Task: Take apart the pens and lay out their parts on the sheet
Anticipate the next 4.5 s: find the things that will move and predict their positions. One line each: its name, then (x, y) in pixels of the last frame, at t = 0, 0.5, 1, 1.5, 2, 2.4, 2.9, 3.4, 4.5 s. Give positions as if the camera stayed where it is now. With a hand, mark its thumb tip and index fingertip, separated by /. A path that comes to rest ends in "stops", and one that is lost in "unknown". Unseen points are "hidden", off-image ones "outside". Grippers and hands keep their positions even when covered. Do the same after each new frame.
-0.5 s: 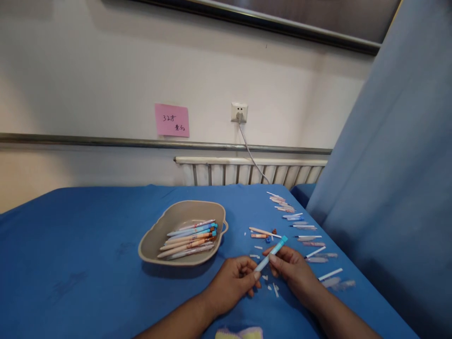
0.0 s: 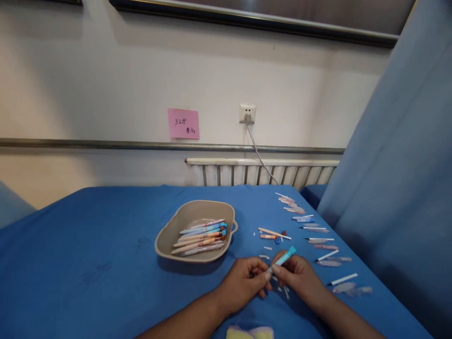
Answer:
light blue pen: (278, 264) (272, 260) (266, 274) (262, 258) (210, 225) (210, 226) (203, 227) (203, 227) hidden
peach pen front barrel: (269, 231) (269, 231) (269, 231) (269, 231) (269, 231) (269, 231) (269, 231) (269, 231) (281, 231)
white pen refill: (282, 235) (282, 235) (282, 235) (282, 235) (282, 235) (282, 235) (282, 235) hidden (274, 274)
left hand: (274, 274)/(274, 280) (272, 266)/(270, 276) (274, 274)/(276, 280) (266, 264)/(267, 264) (204, 228)/(204, 228) (206, 227)/(207, 225) (275, 264)/(280, 265) (257, 241)/(259, 243) (259, 245)/(262, 246)
right hand: (273, 267)/(273, 270) (292, 243)/(281, 242) (283, 248)/(285, 259) (297, 240)/(284, 248) (310, 228)/(299, 234) (311, 227)/(300, 232) (308, 228)/(302, 233) (278, 236)/(272, 230) (279, 228)/(275, 238)

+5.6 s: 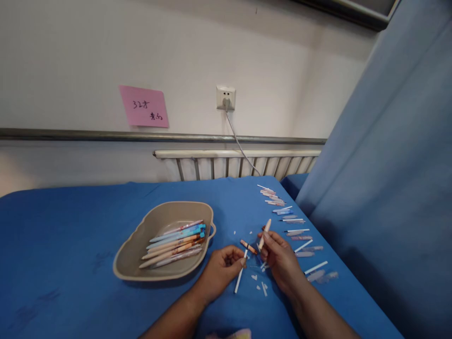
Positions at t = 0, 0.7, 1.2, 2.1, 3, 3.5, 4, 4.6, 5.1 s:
peach pen front barrel: (264, 235) (263, 238) (264, 238) (270, 289) (257, 288) stops
white pen refill: (241, 269) (239, 267) (238, 268) (232, 256) (232, 256) (245, 257) (246, 260) (246, 260) (241, 268)
left hand: (248, 261)/(246, 263) (248, 259)/(246, 261) (248, 260)/(246, 263) (239, 243)/(237, 252) (239, 244)/(238, 252) (249, 258)/(247, 262) (250, 261)/(249, 264) stops
right hand: (265, 232)/(259, 237) (263, 235)/(260, 241) (266, 233)/(262, 241) (263, 275)/(267, 268) (254, 253)/(252, 254) (263, 236)/(260, 236) (262, 237)/(259, 237) (261, 237)/(258, 238) (254, 244)/(252, 248)

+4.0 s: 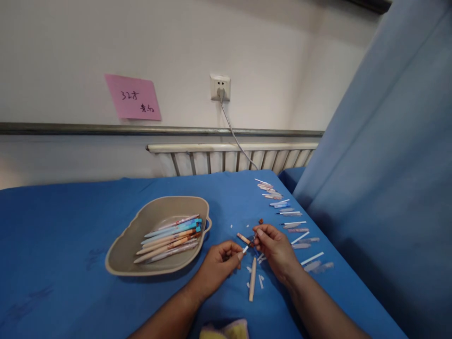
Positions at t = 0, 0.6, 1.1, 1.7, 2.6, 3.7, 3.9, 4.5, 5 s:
peach pen front barrel: (253, 280) (253, 280) (253, 280) (253, 280) (253, 280) (257, 240) (256, 242) (254, 248) (251, 252)
white pen refill: (242, 253) (242, 254) (236, 262) (239, 267) (233, 263) (235, 283) (235, 283) (235, 289) (239, 290)
left hand: (246, 255)/(244, 257) (245, 254)/(244, 258) (246, 253)/(246, 258) (247, 259)/(244, 239) (238, 244)/(239, 238) (252, 262)/(250, 262) (252, 264)/(248, 263) (253, 268)/(249, 264) (254, 270)/(252, 264)
right hand: (258, 230)/(254, 231) (257, 230)/(254, 231) (249, 237)/(247, 241) (243, 247)/(245, 252) (264, 241)/(271, 252) (259, 232)/(261, 240) (257, 236)/(260, 243) (254, 240)/(257, 248) (250, 246)/(254, 254)

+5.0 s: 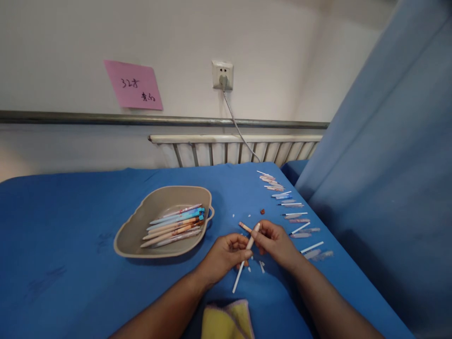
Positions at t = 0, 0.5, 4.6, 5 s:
peach pen front barrel: (252, 238) (239, 226) (221, 253) (221, 249)
white pen refill: (239, 273) (238, 259) (232, 227) (231, 224)
left hand: (255, 255)/(253, 250) (245, 236)/(245, 233) (234, 231)/(235, 231) (232, 229)/(233, 229)
right hand: (251, 233)/(255, 241) (241, 254)/(245, 257) (254, 224)/(253, 221) (246, 230)/(244, 231)

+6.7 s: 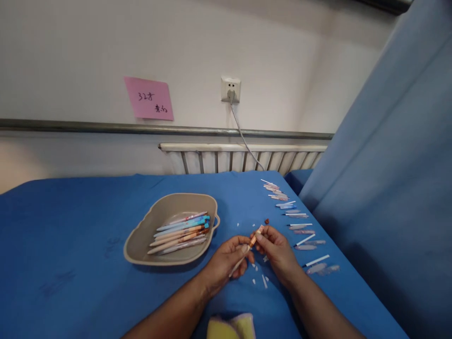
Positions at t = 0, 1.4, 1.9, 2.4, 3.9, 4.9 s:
peach pen front barrel: (239, 264) (237, 262) (239, 262) (239, 259) (240, 273) (240, 264)
patterned peach pen rear barrel: (256, 235) (261, 231) (286, 219) (272, 230) (260, 249) (253, 244)
left hand: (249, 245)/(252, 246) (250, 246)/(248, 252) (252, 247)/(252, 248) (251, 246)/(251, 247) (257, 254)/(255, 260) (248, 244)/(247, 256)
right hand: (258, 234)/(255, 237) (262, 231)/(259, 233) (286, 219)/(282, 216) (275, 224)/(274, 232) (254, 250)/(257, 253) (248, 246)/(251, 253)

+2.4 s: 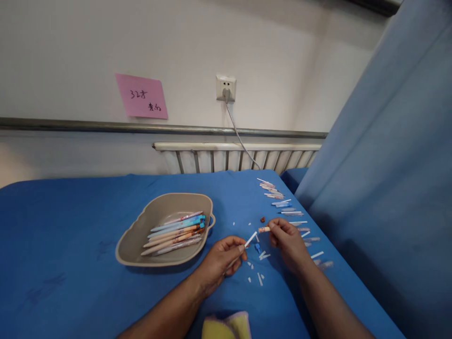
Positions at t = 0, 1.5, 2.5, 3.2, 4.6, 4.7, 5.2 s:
peach pen front barrel: (234, 259) (235, 273) (235, 263) (235, 262) (242, 256) stops
patterned peach pen rear barrel: (267, 229) (256, 247) (249, 242) (244, 241) (255, 233) stops
left hand: (247, 245)/(247, 246) (252, 253)/(251, 259) (243, 244)/(243, 255) (238, 239)/(246, 251) (244, 246)/(251, 256) stops
right hand: (270, 223)/(269, 231) (249, 249)/(253, 252) (244, 245)/(246, 253) (243, 246)/(242, 250) (253, 239)/(248, 240) stops

